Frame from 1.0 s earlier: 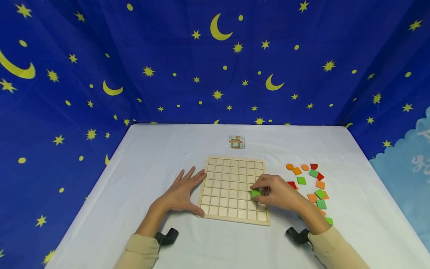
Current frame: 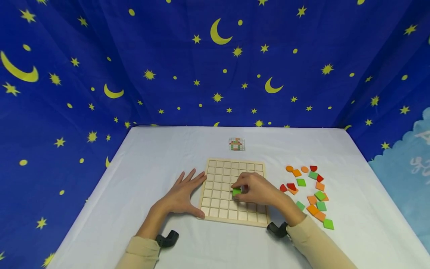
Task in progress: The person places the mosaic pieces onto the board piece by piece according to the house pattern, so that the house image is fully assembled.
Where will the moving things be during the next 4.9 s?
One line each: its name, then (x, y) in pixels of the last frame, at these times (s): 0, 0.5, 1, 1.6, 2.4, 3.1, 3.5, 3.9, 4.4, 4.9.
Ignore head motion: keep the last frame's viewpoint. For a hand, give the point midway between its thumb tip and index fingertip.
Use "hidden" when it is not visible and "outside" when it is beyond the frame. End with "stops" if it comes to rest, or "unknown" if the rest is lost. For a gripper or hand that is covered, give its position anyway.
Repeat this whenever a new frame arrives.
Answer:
lime green square tile: (236, 192) (230, 193) (221, 193) (217, 194) stops
mint green square tile: (300, 205) (300, 205) (300, 205) (300, 205) (300, 205) (300, 205) (300, 205) (300, 205) (299, 206) (289, 203)
right hand: (232, 194) (225, 194) (216, 196) (211, 196) (224, 191) (260, 190) (278, 196) (290, 203) (294, 206) (284, 204)

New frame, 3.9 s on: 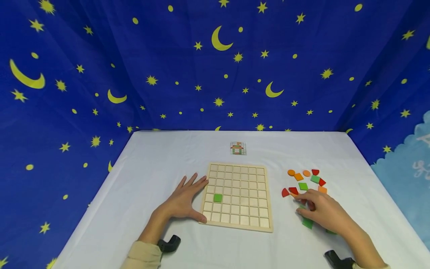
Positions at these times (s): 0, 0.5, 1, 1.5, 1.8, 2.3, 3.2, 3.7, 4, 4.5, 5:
mint green square tile: (302, 208) (301, 210) (291, 206) (280, 204) (274, 204) (265, 204) (245, 204) (236, 203) (230, 204) (224, 205) (217, 206)
right hand: (293, 206) (296, 210) (286, 207) (276, 205) (270, 205) (261, 206) (240, 206) (230, 205) (225, 205) (218, 206) (212, 207)

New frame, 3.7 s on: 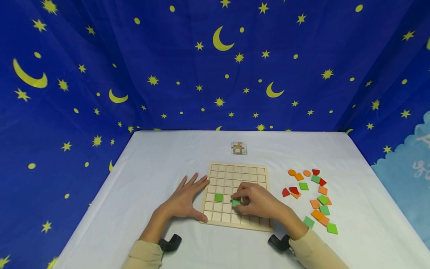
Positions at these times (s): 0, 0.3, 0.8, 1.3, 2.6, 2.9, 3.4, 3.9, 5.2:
mint green square tile: (236, 203) (231, 203) (225, 204) (218, 205) stops
right hand: (231, 204) (226, 205) (219, 206) (213, 206) (241, 201) (255, 198) (273, 192) (292, 187) (300, 189)

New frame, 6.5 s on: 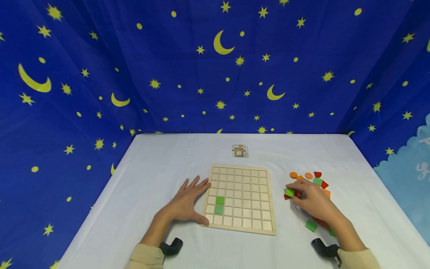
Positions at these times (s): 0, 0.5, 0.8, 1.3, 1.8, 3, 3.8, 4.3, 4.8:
lime green square tile: (290, 193) (282, 195) (278, 196) (272, 197) (264, 200) (248, 206) (234, 212) (226, 215) (220, 218)
right hand: (288, 193) (280, 195) (276, 196) (270, 197) (262, 200) (246, 207) (231, 213) (224, 215) (217, 219)

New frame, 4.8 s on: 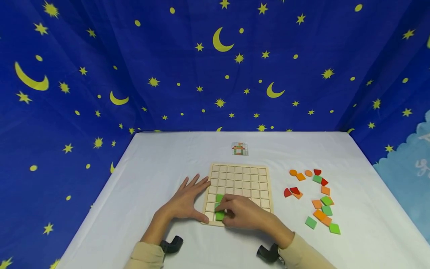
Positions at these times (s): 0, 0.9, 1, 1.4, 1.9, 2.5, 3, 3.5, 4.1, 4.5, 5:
right hand: (217, 217) (216, 218) (216, 218) (215, 218) (215, 217) (225, 208) (242, 202) (259, 198) (283, 195) (293, 195) (293, 195)

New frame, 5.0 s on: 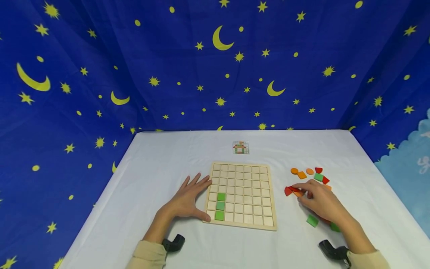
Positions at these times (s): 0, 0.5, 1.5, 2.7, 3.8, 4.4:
light orange square tile: (299, 194) (296, 197) (276, 202) (255, 210) (234, 214) (229, 216)
right hand: (294, 193) (292, 196) (274, 203) (253, 210) (231, 216) (226, 218)

